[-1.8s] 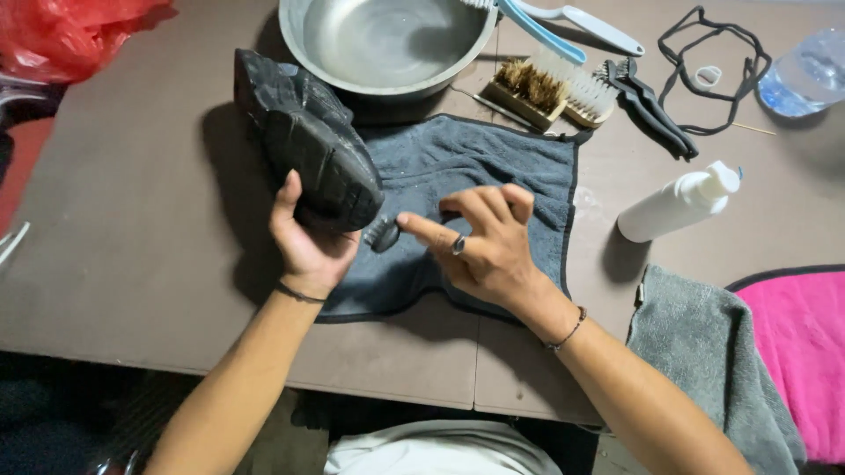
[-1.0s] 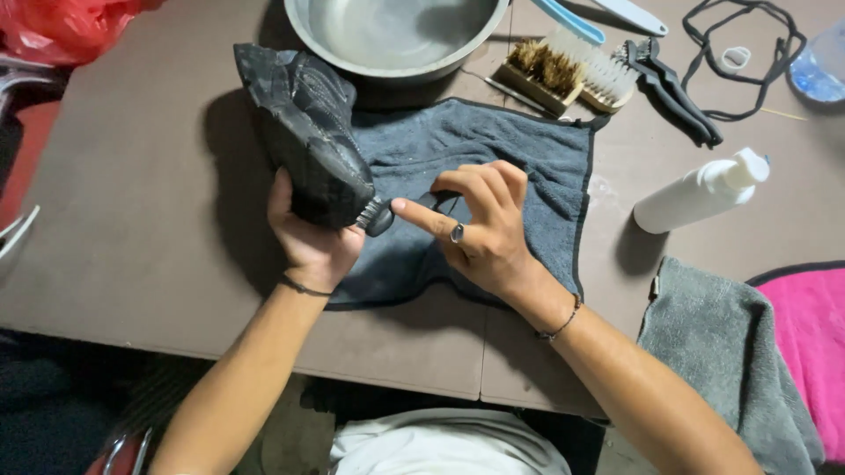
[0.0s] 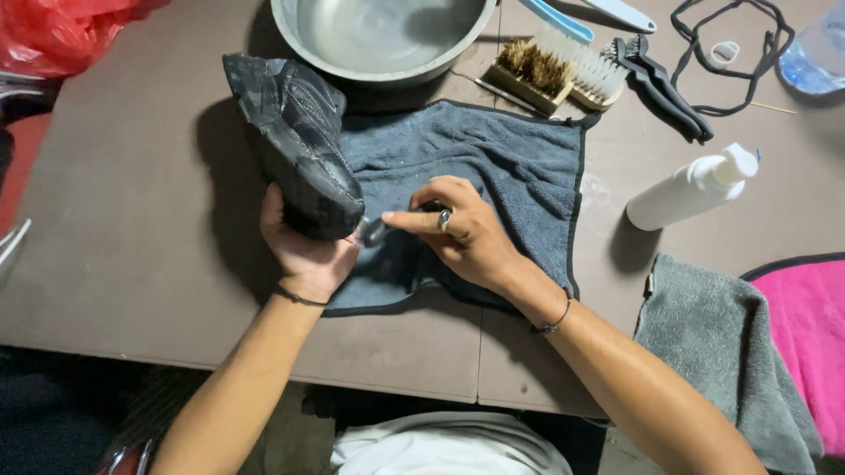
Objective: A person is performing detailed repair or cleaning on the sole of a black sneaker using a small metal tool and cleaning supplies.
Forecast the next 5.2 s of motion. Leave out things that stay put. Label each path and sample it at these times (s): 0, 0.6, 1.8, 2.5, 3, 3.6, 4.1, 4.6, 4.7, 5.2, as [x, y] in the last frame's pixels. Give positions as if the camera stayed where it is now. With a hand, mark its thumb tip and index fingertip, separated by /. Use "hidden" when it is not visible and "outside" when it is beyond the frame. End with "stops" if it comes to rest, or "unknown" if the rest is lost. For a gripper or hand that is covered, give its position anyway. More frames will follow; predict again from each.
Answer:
black sneaker: [297, 142] [297, 141] [293, 140] [294, 141] [293, 140] [296, 139] [304, 136] [315, 140] [318, 132] [304, 118]
small black detailing brush: [415, 215] [424, 204] [422, 212] [423, 207] [421, 206] [438, 187] [452, 172] [462, 205] [478, 181] [456, 190]
left hand: [278, 180]/[300, 174] [286, 178]/[309, 174] [278, 183]/[304, 175] [276, 183]/[304, 175] [280, 181]/[301, 173] [288, 176]/[304, 173] [294, 168]/[318, 162] [349, 167]/[350, 160] [359, 159]/[358, 152] [343, 149]/[338, 144]
right hand: [410, 221]/[388, 217] [425, 211]/[400, 195] [425, 217]/[394, 206] [432, 215]/[398, 200] [429, 213]/[392, 197] [439, 191]/[410, 177] [452, 183]/[429, 159] [449, 209]/[436, 198] [465, 189]/[455, 170] [438, 206]/[429, 186]

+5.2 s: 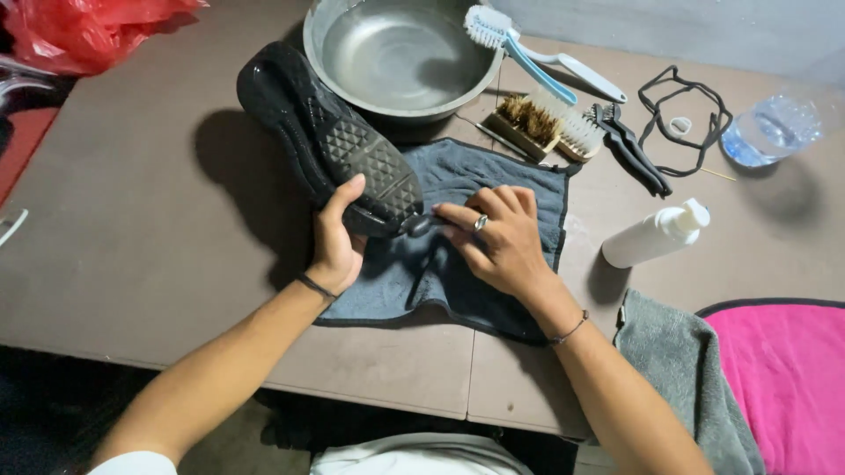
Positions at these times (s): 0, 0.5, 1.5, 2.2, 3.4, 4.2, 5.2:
small black detailing brush: [462, 216] [462, 208] [466, 209] [467, 212] [487, 183] [471, 199] [478, 199]
left hand: [363, 171]/[356, 166] [395, 176]/[374, 170] [398, 178]/[379, 176] [399, 177]/[371, 170] [401, 176]/[376, 173] [397, 172]/[371, 170] [397, 173]/[367, 169]
right hand: [445, 229]/[438, 211] [446, 218]/[437, 207] [445, 227]/[441, 209] [447, 221]/[438, 211] [463, 188]/[465, 178] [449, 204]/[448, 195] [459, 208]/[453, 199]

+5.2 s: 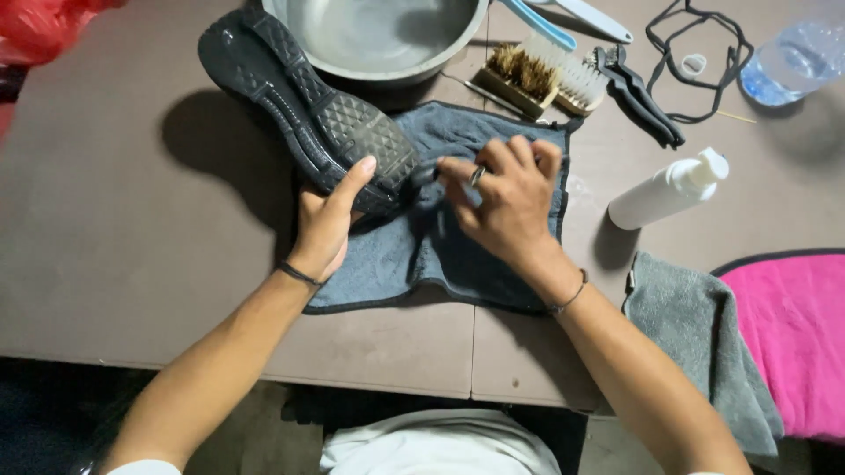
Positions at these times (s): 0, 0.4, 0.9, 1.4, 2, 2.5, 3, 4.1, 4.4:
small black detailing brush: [470, 169] [452, 203] [450, 203] [456, 201] [475, 164] [476, 162] [491, 157] [454, 204] [477, 183]
right hand: [450, 180]/[443, 171] [429, 215]/[424, 205] [429, 217]/[424, 206] [434, 213]/[429, 203] [451, 180]/[449, 167] [456, 184]/[453, 164] [462, 168]/[461, 155] [442, 206]/[437, 197] [452, 200]/[447, 188]

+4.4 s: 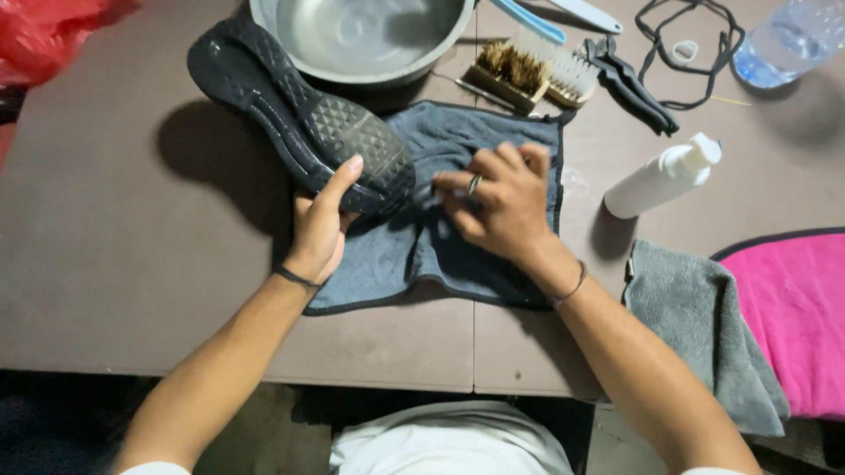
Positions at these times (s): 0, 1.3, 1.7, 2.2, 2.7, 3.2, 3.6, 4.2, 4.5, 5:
small black detailing brush: [467, 181] [469, 176] [454, 188] [436, 208] [486, 146] [480, 142] [492, 106] [433, 21] [438, 17] [457, 43]
left hand: [369, 151]/[342, 152] [368, 148]/[341, 145] [368, 150]/[338, 148] [369, 145]/[339, 142] [368, 152]/[339, 148] [371, 151]/[344, 148] [370, 148]/[343, 145] [362, 162]/[358, 147] stops
right hand: [444, 199]/[438, 187] [443, 184]/[443, 177] [420, 200]/[418, 196] [409, 212]/[407, 213] [455, 146]/[453, 138] [450, 141]/[443, 132] [479, 111]/[476, 86] [434, 18]/[421, 25] [446, 20]/[456, 40] [467, 57]/[465, 42]

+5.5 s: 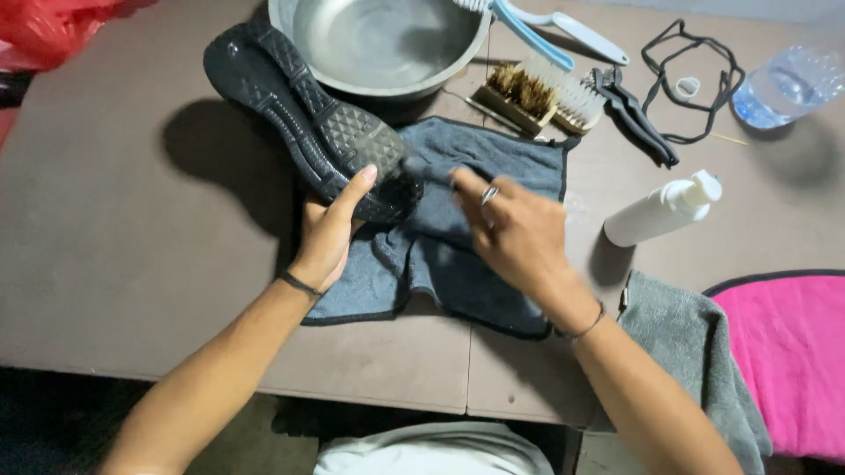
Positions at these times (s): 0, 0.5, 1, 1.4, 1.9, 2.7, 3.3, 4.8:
small black detailing brush: [461, 186] [464, 184] [458, 207] [460, 207] [460, 211] [463, 191] [465, 193] [465, 202]
right hand: [463, 203]/[450, 182] [464, 199]/[454, 177] [460, 213]/[448, 196] [460, 211]/[451, 197] [460, 215]/[450, 200] [463, 201]/[455, 187] [465, 201]/[452, 186] [468, 207]/[458, 197]

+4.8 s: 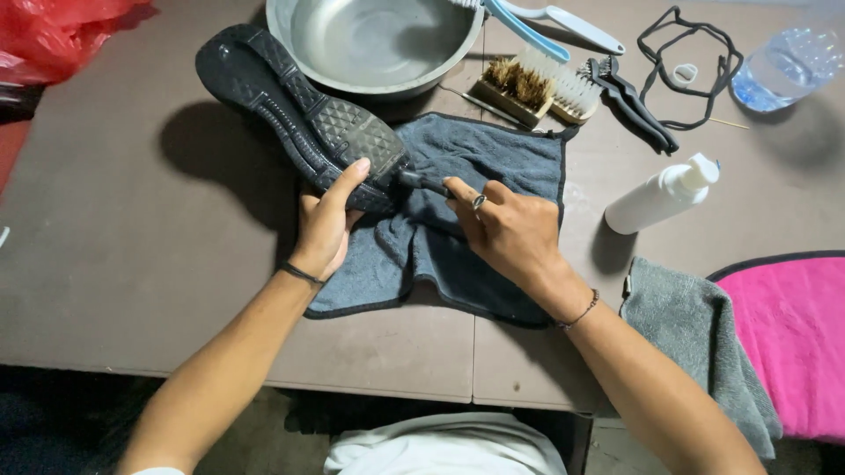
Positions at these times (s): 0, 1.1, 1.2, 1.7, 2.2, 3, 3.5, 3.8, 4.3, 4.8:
small black detailing brush: [458, 194] [460, 178] [456, 184] [451, 185] [452, 187] [440, 208] [436, 211] [432, 219] [425, 219] [411, 220]
left hand: [376, 159]/[344, 155] [340, 150]/[338, 145] [342, 152]/[339, 147] [362, 155]/[345, 154] [362, 156]/[347, 156] [364, 154]/[347, 152] [360, 155]/[343, 153] [361, 155]/[344, 153] [362, 154]/[346, 153] [368, 157]/[344, 159]
right hand: [462, 199]/[451, 190] [463, 186]/[451, 156] [455, 192]/[435, 171] [448, 194]/[423, 180] [449, 194]/[429, 180] [433, 217]/[412, 201] [429, 220]/[407, 206] [426, 223]/[405, 211] [421, 224]/[398, 208] [410, 225]/[381, 209]

